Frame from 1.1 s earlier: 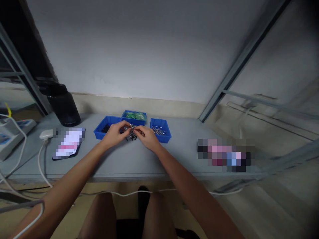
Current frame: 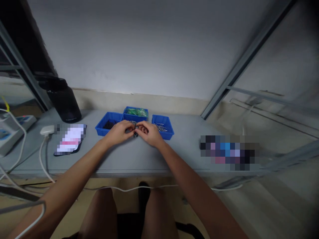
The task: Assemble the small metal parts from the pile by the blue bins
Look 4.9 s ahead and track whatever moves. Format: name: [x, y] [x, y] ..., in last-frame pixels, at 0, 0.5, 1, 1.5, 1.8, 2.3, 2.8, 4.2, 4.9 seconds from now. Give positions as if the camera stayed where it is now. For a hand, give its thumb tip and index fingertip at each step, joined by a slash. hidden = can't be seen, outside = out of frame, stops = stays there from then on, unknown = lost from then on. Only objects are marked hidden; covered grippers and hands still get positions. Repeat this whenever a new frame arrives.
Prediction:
left hand: [134, 131]/[133, 133] [134, 128]/[134, 128] [132, 126]/[133, 127] [133, 126]/[134, 126] [133, 126]/[134, 126] [134, 129]/[135, 129] [134, 126]/[136, 126] [111, 119]/[110, 120] [133, 139]/[135, 138]
right hand: [135, 130]/[135, 127] [138, 127]/[138, 129] [137, 128]/[137, 129] [138, 127]/[137, 127] [138, 127]/[138, 127] [139, 126]/[138, 127] [137, 128]/[136, 128] [138, 129]/[136, 127] [136, 135]/[133, 134]

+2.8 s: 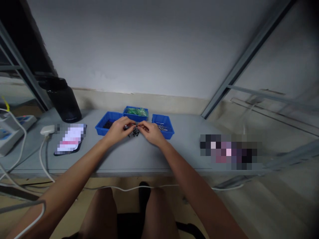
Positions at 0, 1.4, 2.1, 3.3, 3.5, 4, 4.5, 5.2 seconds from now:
left hand: [134, 126]/[136, 125] [111, 119]/[110, 119] [133, 139]/[135, 137] [134, 145]/[134, 143] [132, 144]/[133, 144] [134, 144]/[132, 145] [130, 144]/[131, 144] [131, 140]/[134, 138]
right hand: [137, 127]/[136, 128] [138, 128]/[136, 127] [136, 134]/[133, 134] [135, 142]/[130, 140] stops

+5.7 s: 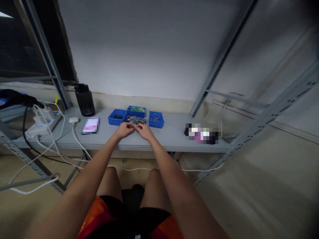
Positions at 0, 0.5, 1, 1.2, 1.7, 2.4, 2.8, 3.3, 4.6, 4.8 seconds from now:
left hand: [134, 129]/[135, 129] [135, 129]/[134, 130] [134, 131]/[134, 131] [134, 132]/[135, 132] [133, 127]/[134, 127] [134, 128]/[135, 128] [134, 126]/[134, 126] [126, 116]/[127, 115] [132, 128]/[132, 127] [132, 128]/[132, 128]

